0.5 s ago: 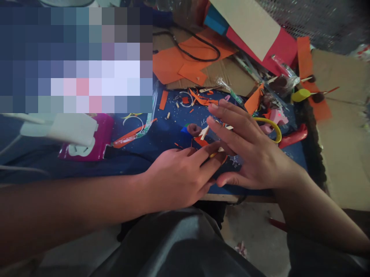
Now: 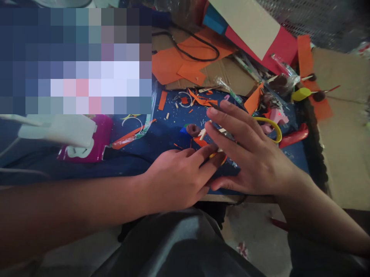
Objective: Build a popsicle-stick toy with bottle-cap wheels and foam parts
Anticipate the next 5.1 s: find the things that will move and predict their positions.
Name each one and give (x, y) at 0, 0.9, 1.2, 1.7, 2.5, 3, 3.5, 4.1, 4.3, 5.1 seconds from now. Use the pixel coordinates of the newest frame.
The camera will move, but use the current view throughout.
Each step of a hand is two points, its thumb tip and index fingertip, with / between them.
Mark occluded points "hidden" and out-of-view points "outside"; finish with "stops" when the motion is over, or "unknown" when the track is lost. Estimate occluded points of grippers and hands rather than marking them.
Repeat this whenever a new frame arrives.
left hand: (212, 180)/(222, 154) (213, 179)/(221, 155) (214, 178)/(222, 155) (213, 178)/(222, 155) (211, 181)/(217, 157) (208, 180)/(212, 156) stops
right hand: (209, 192)/(204, 125) (214, 189)/(212, 113) (211, 189)/(210, 112) (210, 190)/(208, 112) (215, 154)/(215, 127) (219, 144)/(212, 132) (218, 143)/(210, 129) (217, 145)/(211, 128) (216, 142)/(210, 131) (218, 148)/(216, 147)

